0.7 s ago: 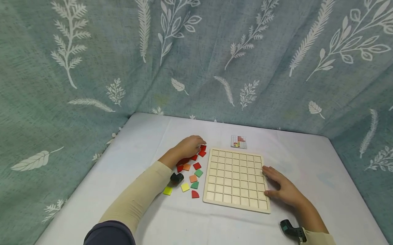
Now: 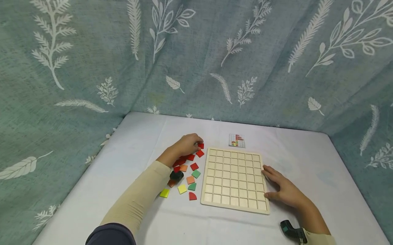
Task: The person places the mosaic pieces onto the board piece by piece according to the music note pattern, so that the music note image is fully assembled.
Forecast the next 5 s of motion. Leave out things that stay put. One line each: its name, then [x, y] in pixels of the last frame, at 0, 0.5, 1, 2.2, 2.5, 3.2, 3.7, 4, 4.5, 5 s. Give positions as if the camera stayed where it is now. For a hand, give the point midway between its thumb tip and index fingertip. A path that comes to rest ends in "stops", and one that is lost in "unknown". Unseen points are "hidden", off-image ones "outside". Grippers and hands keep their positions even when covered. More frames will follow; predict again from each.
red square tile: [201, 146] [203, 145] [217, 147] [233, 153] stops
left hand: [194, 145] [197, 145] [211, 147] [227, 154] [227, 154] [228, 155] [229, 155] [228, 154] [226, 154] [222, 154]

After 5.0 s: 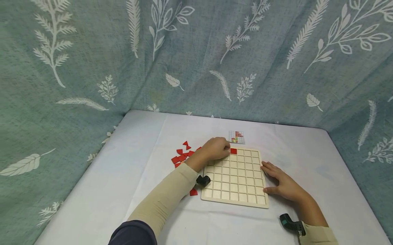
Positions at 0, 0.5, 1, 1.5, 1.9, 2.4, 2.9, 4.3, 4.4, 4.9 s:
red triangle tile: [185, 144] [185, 144] [185, 144] [185, 144] [186, 143] [182, 142] [181, 141] [218, 142] [221, 143] [233, 146]
left hand: [222, 151] [202, 146] [183, 141] [179, 142] [179, 141] [176, 143] [174, 143] [211, 143] [215, 145] [227, 149]

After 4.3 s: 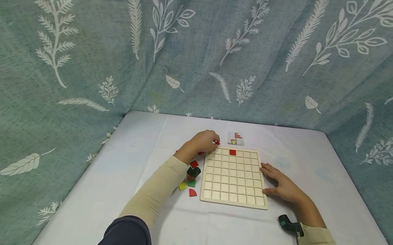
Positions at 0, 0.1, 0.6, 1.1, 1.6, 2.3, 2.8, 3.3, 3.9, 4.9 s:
red triangle tile: [217, 143] [221, 144] [233, 147] [240, 150] stops
left hand: [211, 145] [214, 146] [226, 150] [234, 152] [234, 153] [233, 154] [233, 154] [232, 153] [231, 154] [203, 146]

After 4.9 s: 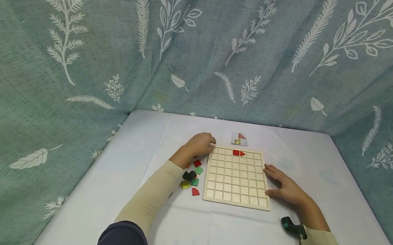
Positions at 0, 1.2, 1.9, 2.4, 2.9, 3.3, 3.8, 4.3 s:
red square tile: hidden [202, 149] [217, 150] [231, 156] [236, 158] stops
left hand: [207, 145] [196, 149] [211, 150] [224, 156] [228, 159] [231, 160] stops

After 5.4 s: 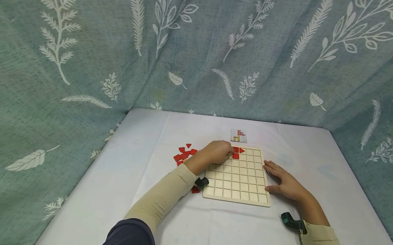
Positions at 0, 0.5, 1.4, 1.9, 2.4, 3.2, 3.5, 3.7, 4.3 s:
red square tile: [193, 152] [193, 152] [193, 152] [196, 149] [206, 149] [208, 145] [221, 147] [227, 148] [244, 156]
left hand: [223, 155] [205, 149] [186, 149] [189, 149] [200, 145] [203, 145] [216, 148] [221, 149] [237, 157]

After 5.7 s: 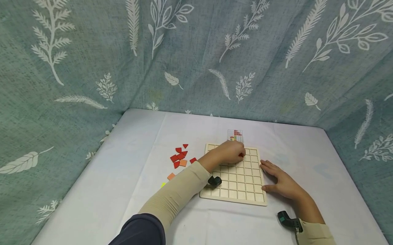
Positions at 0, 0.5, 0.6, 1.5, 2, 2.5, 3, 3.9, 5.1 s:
red triangle tile: [185, 146] [185, 146] [185, 146] [185, 146] [185, 145] [185, 145] [185, 145] [200, 144] [234, 153]
left hand: [235, 158] [235, 159] [234, 159] [229, 155] [206, 150] [186, 147] [178, 146] [194, 146] [228, 155]

